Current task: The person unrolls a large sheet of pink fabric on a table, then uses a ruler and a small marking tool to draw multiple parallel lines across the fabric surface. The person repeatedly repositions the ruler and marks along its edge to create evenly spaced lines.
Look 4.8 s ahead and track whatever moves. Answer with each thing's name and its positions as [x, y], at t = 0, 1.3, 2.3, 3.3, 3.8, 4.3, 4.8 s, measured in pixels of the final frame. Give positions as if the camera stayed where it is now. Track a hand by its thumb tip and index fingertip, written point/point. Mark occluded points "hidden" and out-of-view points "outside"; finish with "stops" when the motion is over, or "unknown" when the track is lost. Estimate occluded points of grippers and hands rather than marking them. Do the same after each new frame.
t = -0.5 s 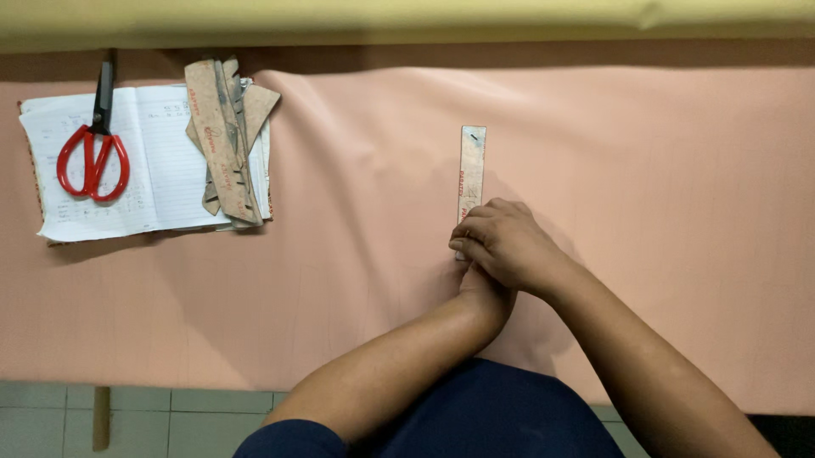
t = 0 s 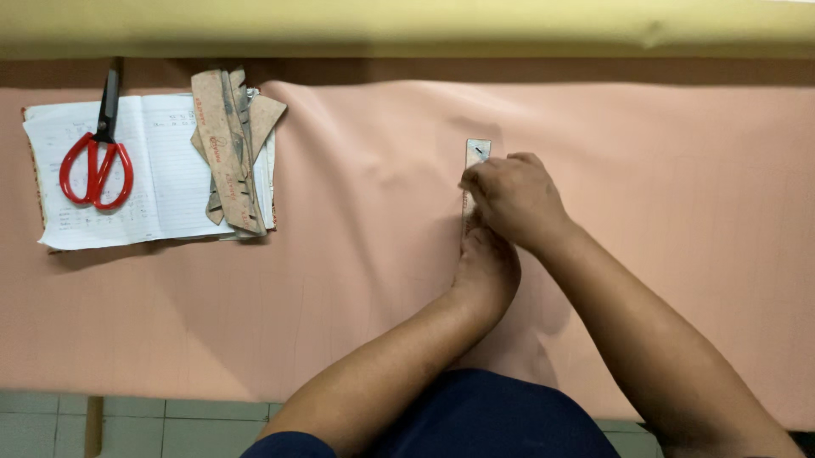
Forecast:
cardboard ruler strip with red print: [475, 204] [446, 205] [449, 205] stops
small thin marking tool: hidden [491, 227] [516, 228] [450, 276] [471, 267] [457, 209] [444, 155]
left hand: [492, 260]/[490, 238] [433, 258]/[436, 197] [439, 261]/[445, 209] [439, 261]/[445, 210] [434, 256]/[446, 211] [483, 284]/[482, 262] [474, 244]/[467, 214]
right hand: [467, 185]/[472, 187] [485, 232]/[471, 230] [503, 237]/[493, 231] [459, 285]/[452, 275] [476, 274]/[476, 268] [433, 258]/[435, 254] [444, 150]/[450, 150]

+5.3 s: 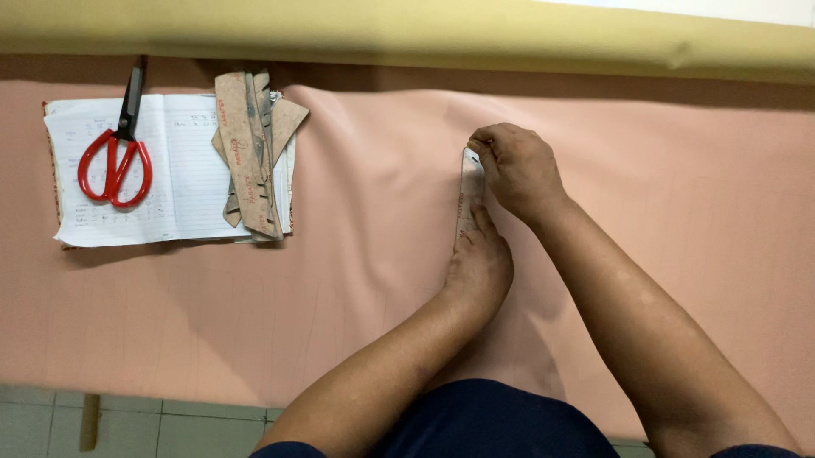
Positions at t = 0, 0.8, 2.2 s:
cardboard ruler strip with red print: [470, 211] [466, 206] [453, 190]
small thin marking tool: [472, 142] [564, 276] hidden
left hand: [484, 255]/[478, 237] [468, 256]/[472, 232] [435, 341]/[424, 296]
right hand: [473, 144]/[476, 141] [559, 278]/[570, 260] [691, 369]/[709, 359]

